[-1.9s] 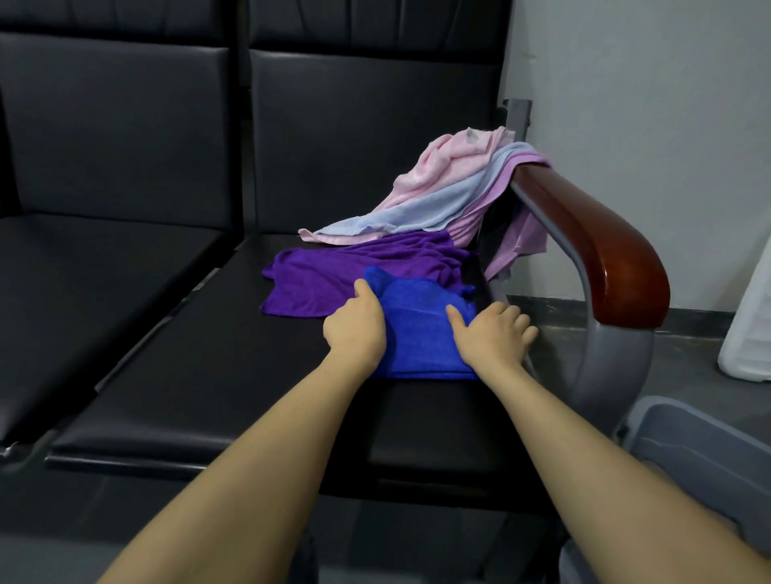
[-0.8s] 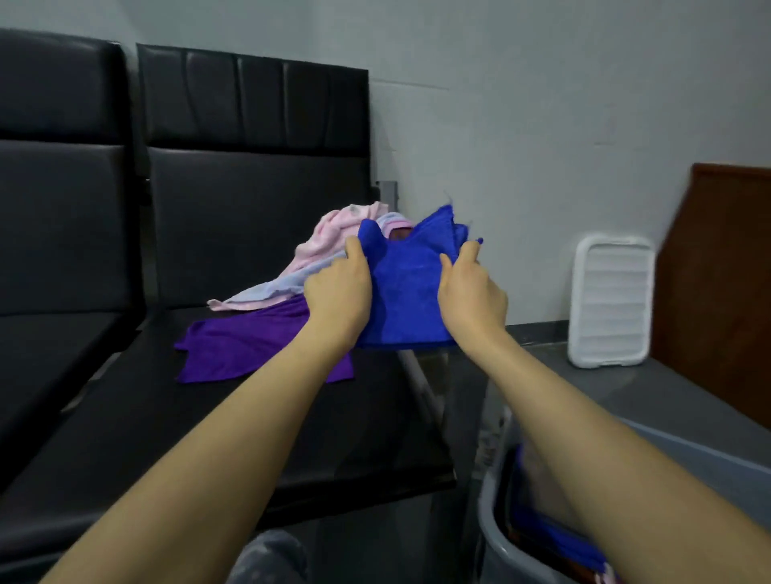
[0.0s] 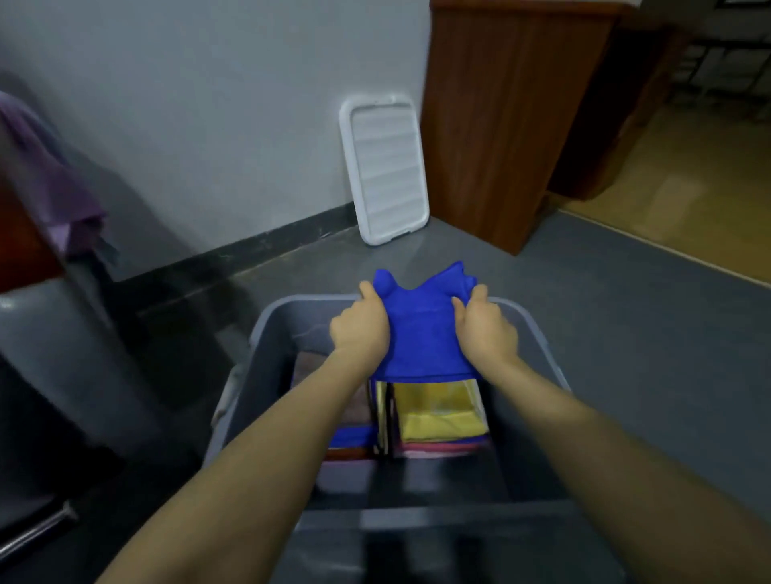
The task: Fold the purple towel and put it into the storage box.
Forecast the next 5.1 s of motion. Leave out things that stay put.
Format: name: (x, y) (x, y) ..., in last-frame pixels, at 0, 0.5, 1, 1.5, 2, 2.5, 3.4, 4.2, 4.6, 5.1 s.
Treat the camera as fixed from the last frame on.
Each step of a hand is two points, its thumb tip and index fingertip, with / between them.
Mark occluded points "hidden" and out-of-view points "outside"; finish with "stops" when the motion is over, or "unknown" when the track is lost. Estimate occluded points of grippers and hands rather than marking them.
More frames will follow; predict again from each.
blue towel: (423, 330) (441, 396) (437, 397) (432, 399) (432, 399) (432, 399) hidden hidden hidden hidden
left hand: (370, 300)/(362, 291) (401, 379)/(397, 370) (414, 394)/(411, 374) (396, 327)/(393, 321) (141, 151)/(170, 145) outside outside outside unknown
right hand: (457, 295)/(478, 295) (465, 383)/(474, 371) (460, 393)/(460, 380) (446, 331)/(438, 330) (256, 193)/(237, 183) outside outside outside outside outside

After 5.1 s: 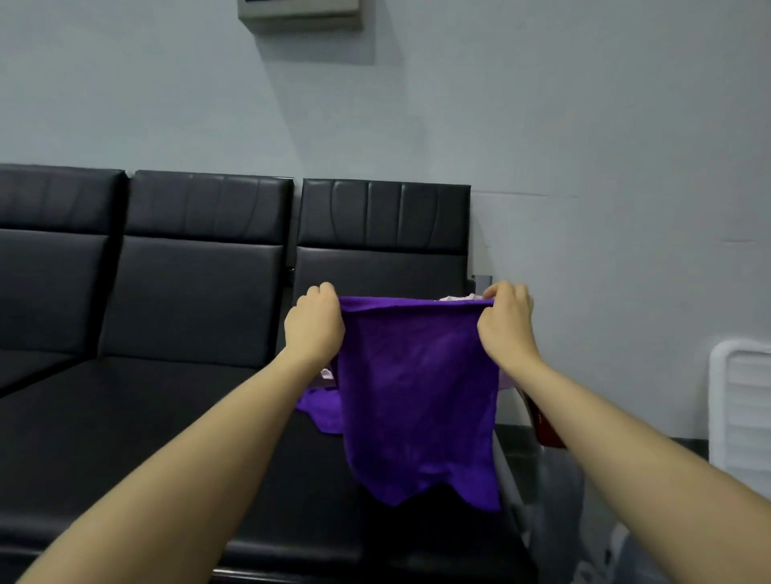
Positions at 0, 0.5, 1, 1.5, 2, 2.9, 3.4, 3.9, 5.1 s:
purple towel: (418, 397) (401, 382) (405, 383) (399, 334) (394, 396) (389, 461) (382, 458) (384, 461) (394, 485)
left hand: (318, 303)/(325, 298) (310, 276)/(317, 282) (322, 269)/(328, 269) (309, 265)/(315, 267) (306, 347)/(308, 356) (324, 408)/(317, 410) (310, 438)/(287, 439) (332, 412)/(327, 410) (325, 465)/(312, 447)
right hand: (499, 313)/(485, 296) (518, 299)/(499, 283) (513, 280)/(498, 272) (501, 276)/(487, 274) (496, 356)/(481, 360) (458, 424)/(459, 422) (389, 455)/(383, 426) (387, 472)/(377, 451) (442, 468)/(440, 446)

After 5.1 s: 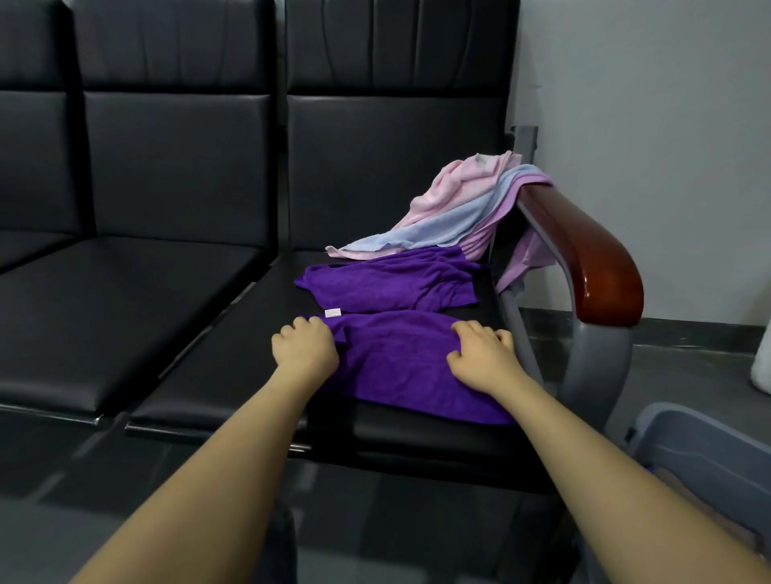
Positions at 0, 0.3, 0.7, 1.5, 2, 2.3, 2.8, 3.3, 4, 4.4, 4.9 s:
purple towel: (404, 364) (396, 369) (389, 373) (380, 358) (371, 360) (371, 373) (422, 373) (420, 372) (422, 373) (417, 366) (412, 329)
left hand: (320, 343)/(307, 325) (313, 343)/(311, 336) (301, 326)/(297, 326) (316, 327)/(284, 315) (305, 318)/(288, 321) (338, 291)/(335, 303) (404, 327)/(397, 321) (401, 325)/(391, 327) (446, 311)/(436, 334) (376, 340)/(344, 328) (372, 292)/(354, 286)
right hand: (452, 349)/(452, 326) (444, 355)/(437, 337) (445, 343)/(448, 339) (431, 338)/(424, 327) (388, 356)/(378, 327) (361, 349)/(354, 332) (440, 341)/(465, 341) (441, 334)/(451, 333) (472, 313)/(470, 325) (439, 336)/(487, 328) (442, 289)/(463, 289)

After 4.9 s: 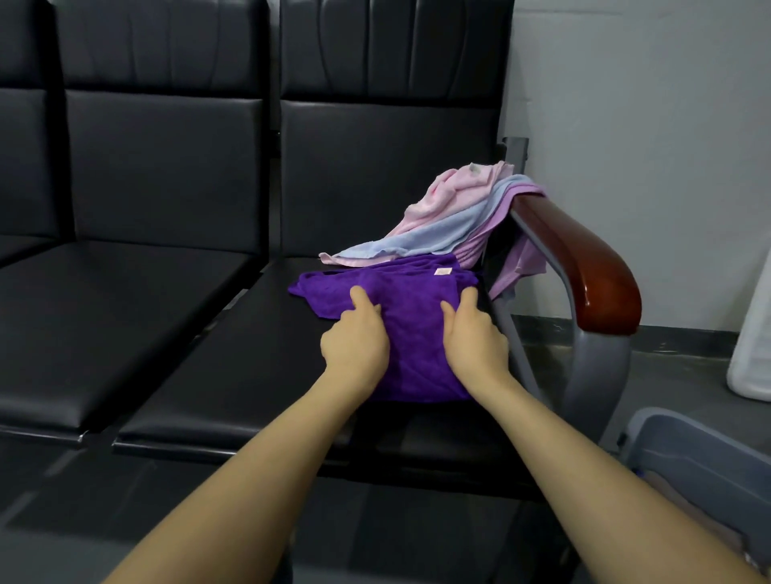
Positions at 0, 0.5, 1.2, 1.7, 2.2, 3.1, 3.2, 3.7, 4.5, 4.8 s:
purple towel: (416, 337) (567, 274) outside (701, 547) (697, 548) (722, 562) (722, 562) (722, 562) hidden hidden
purple towel: (331, 291) (331, 291) (331, 291) (331, 291) (331, 291) (331, 291) (331, 291) (331, 291) (385, 284) (385, 285)
left hand: (374, 299)/(355, 294) (517, 220)/(488, 203) (737, 434)/(740, 417) (656, 492)/(653, 471) (679, 523)/(661, 481) (751, 460)/(735, 445) outside/(764, 397) (635, 218)/(619, 220) (389, 315)/(384, 300) (378, 305)/(380, 302)
right hand: (445, 297)/(465, 296) (619, 232)/(654, 215) outside (734, 549)/(761, 578) (725, 540)/(758, 536) outside outside (693, 263)/(675, 281) (415, 330)/(418, 314) (426, 314)/(426, 315)

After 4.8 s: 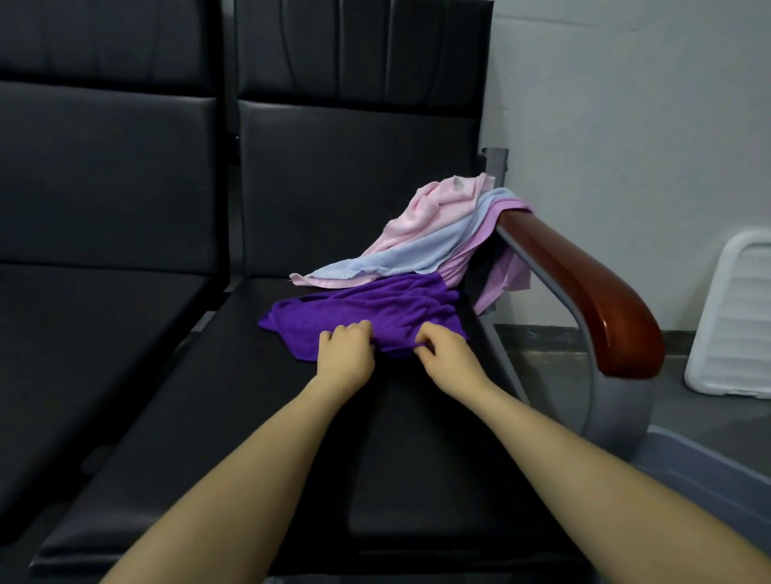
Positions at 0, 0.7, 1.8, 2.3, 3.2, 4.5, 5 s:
purple towel: (371, 315) (398, 311) (378, 297) (385, 296) (385, 255) (384, 361) (375, 372)
left hand: (365, 340)/(366, 335) (332, 308)/(325, 295) (224, 185)/(236, 143) (238, 186)/(252, 171) (241, 185)/(261, 190) (285, 301)/(280, 315) (296, 326)/(272, 319)
right hand: (418, 347)/(418, 348) (470, 292)/(465, 279) (587, 188)/(558, 176) (588, 188)/(565, 187) (559, 181)/(534, 178) (503, 324)/(492, 318) (459, 336)/(474, 314)

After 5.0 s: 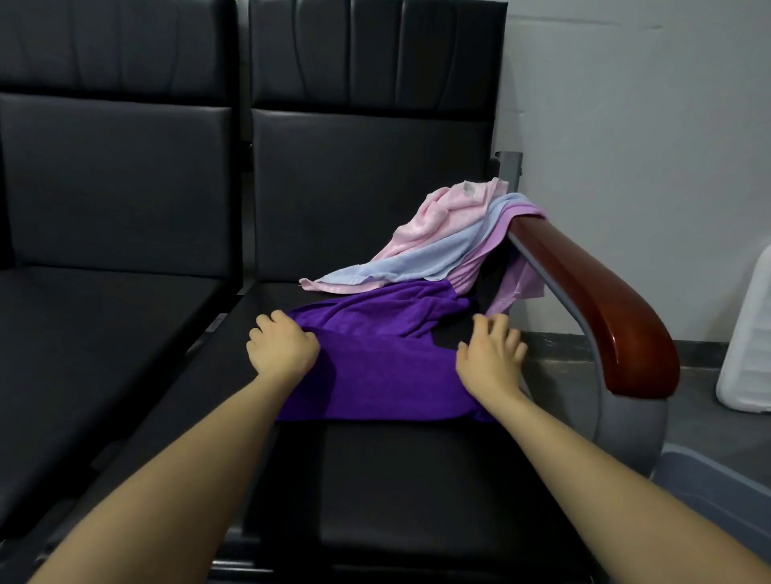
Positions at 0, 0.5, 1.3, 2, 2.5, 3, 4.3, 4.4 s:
purple towel: (385, 377) (375, 387) (394, 401) (468, 425) (438, 415) (424, 415) (508, 344) (579, 343)
left hand: (301, 332)/(278, 325) (283, 378)/(261, 375) (320, 347)/(342, 317) (461, 377)/(464, 361) (399, 381)/(364, 380) (358, 401)/(345, 380) (453, 287)/(422, 275) (527, 275)/(496, 255)
right hand: (464, 346)/(480, 323) (391, 395)/(386, 363) (371, 418)/(366, 390) (497, 384)/(510, 393) (468, 397)/(503, 389) (468, 392)/(499, 375) (568, 312)/(589, 294) (667, 309)/(693, 295)

